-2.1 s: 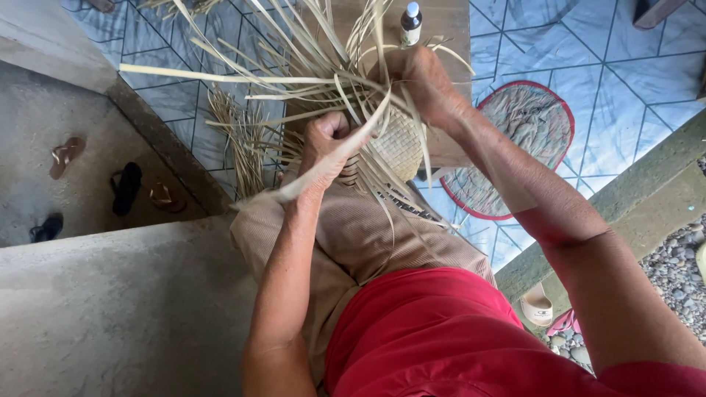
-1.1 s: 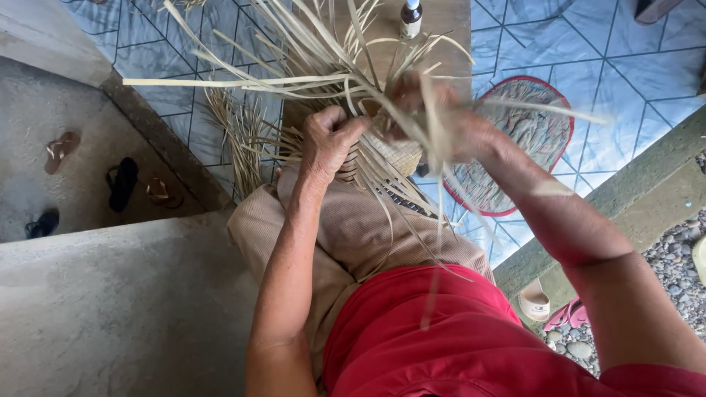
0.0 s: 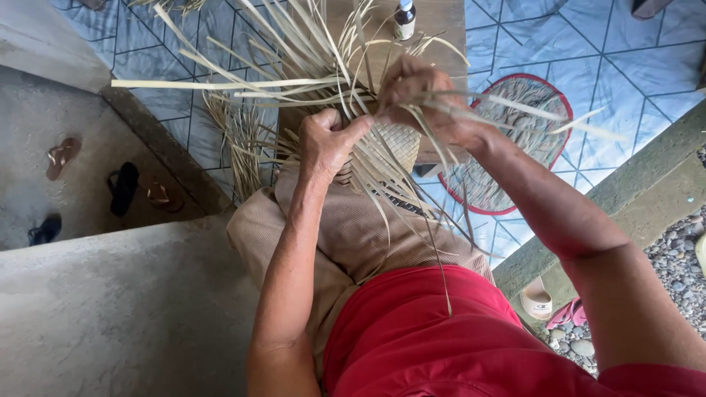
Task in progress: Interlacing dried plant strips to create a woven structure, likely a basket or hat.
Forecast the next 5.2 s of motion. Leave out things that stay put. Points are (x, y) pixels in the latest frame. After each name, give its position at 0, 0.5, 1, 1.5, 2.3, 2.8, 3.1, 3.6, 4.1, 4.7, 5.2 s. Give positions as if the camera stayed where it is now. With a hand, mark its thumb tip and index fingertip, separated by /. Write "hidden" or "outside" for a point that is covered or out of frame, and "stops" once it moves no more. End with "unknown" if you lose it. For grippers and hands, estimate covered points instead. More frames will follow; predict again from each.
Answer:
partly woven straw basket: (382, 141) (382, 138) (381, 130) (382, 128) (379, 133) stops
left hand: (366, 121)/(332, 144) (379, 118)/(336, 111) (382, 107)/(346, 92) (384, 113)/(344, 87) (385, 97)/(346, 88) (366, 109)/(339, 106) (347, 122)/(339, 130) (342, 134)/(337, 136) (345, 137)/(336, 144) (350, 147)/(341, 153) (350, 140)/(342, 144)
right hand: (381, 121)/(382, 120) (373, 107)/(368, 102) (397, 121)/(394, 121) (391, 67)/(390, 73) (371, 118)/(371, 114) (374, 139)/(395, 97) (375, 141)/(399, 97) (373, 137)/(374, 106) (419, 90)/(404, 95) (419, 100)/(409, 88) (392, 120)/(384, 113)

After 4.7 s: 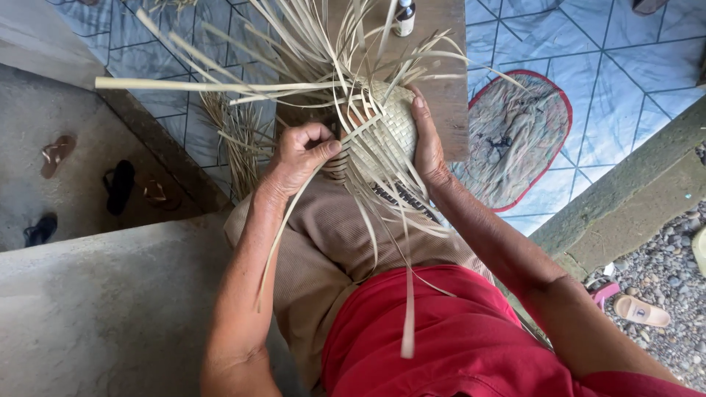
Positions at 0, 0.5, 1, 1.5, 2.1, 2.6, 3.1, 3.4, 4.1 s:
left hand: (344, 145)/(335, 151) (344, 138)/(336, 142) (344, 136)/(342, 140) (346, 139)/(340, 128) (343, 143)/(344, 99) (345, 140)/(333, 92) (346, 139)/(339, 134) (346, 132)/(341, 130) (358, 127)/(340, 132)
right hand: (414, 98)/(404, 85) (387, 117)/(378, 111) (385, 119)/(372, 115) (389, 142)/(389, 101) (363, 112)/(361, 105) (362, 133)/(340, 105) (351, 125)/(355, 113) (363, 123)/(372, 125) (365, 130)/(364, 131)

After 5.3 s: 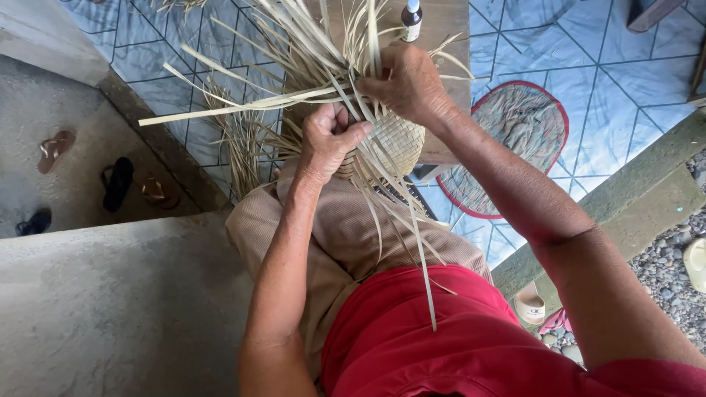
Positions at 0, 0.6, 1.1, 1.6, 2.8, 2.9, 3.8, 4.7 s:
left hand: (367, 128)/(345, 133) (364, 128)/(348, 131) (371, 122)/(348, 132) (372, 117)/(347, 79) (393, 112)/(368, 99) (396, 104)/(365, 92) (351, 127)/(340, 134) (350, 130)/(350, 133)
right hand: (365, 86)/(375, 84) (373, 86)/(377, 85) (372, 113)/(371, 110) (388, 142)/(388, 134) (393, 87)/(399, 92) (391, 91)/(395, 98) (401, 127)/(397, 76) (387, 153)/(390, 98)

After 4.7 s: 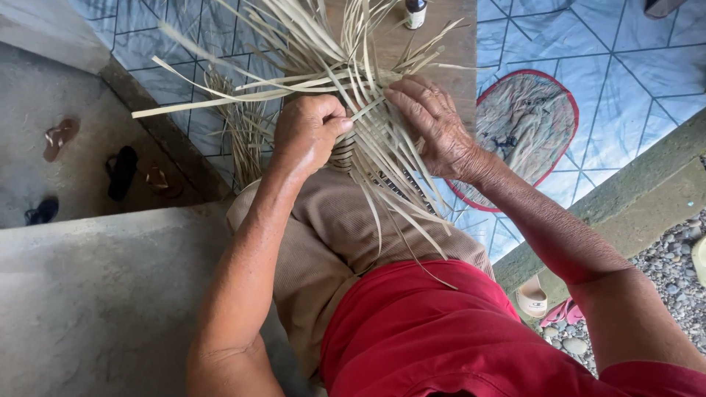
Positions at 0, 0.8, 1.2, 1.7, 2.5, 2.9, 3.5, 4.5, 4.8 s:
partly woven straw basket: (377, 128) (383, 113) (378, 123) (380, 133) stops
left hand: (347, 123)/(347, 126) (354, 126)/(347, 111) (339, 147)/(339, 126) (359, 112)/(357, 117) stops
right hand: (384, 146)/(386, 89) (358, 176)/(339, 162) (320, 45)/(315, 32) (378, 84)/(380, 78) (391, 100)/(390, 97) (395, 99)/(392, 94) stops

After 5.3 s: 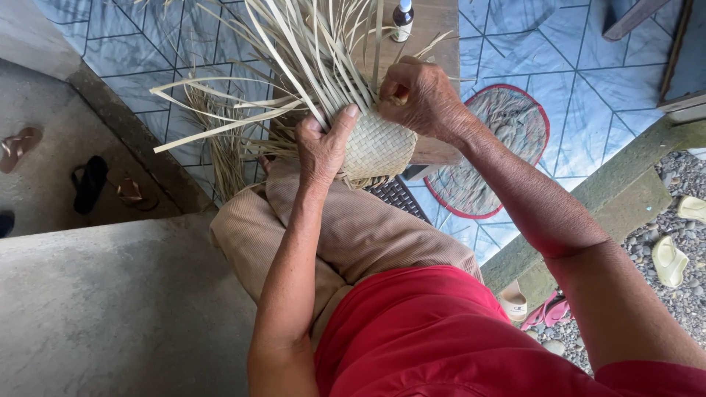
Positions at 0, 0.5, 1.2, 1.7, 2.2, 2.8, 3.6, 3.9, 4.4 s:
left hand: (352, 112)/(352, 125) (353, 113)/(352, 122) (344, 105)/(347, 130) (344, 105)/(348, 125) (345, 103)/(351, 117) (341, 103)/(340, 137) (333, 102)/(338, 137) (334, 101)/(338, 137) (328, 104)/(334, 136)
right hand: (385, 107)/(390, 102) (385, 108)/(391, 104) (379, 112)/(389, 102) (374, 119)/(385, 96) (373, 113)/(379, 95) (371, 119)/(376, 114) (361, 123)/(373, 111) (365, 128)/(373, 116) (368, 125)/(370, 115)

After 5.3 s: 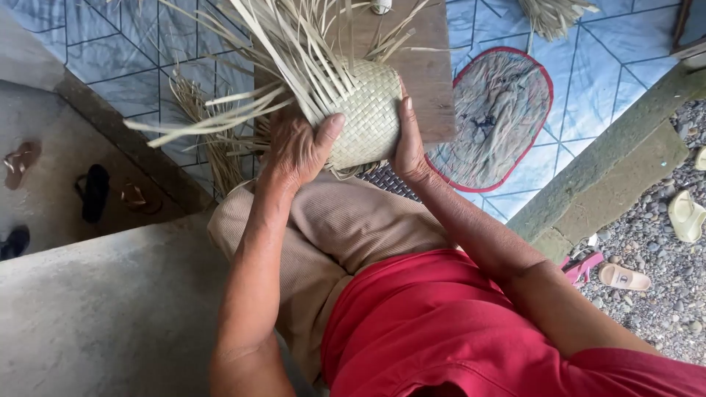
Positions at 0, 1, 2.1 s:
small dark bottle with white cap: (381, 6) outside (387, 45)
left hand: (355, 108)/(327, 118) (333, 112)/(337, 109) (340, 94)/(332, 126)
right hand: (407, 102)/(397, 81) (380, 4)/outside (375, 48)/(371, 59)

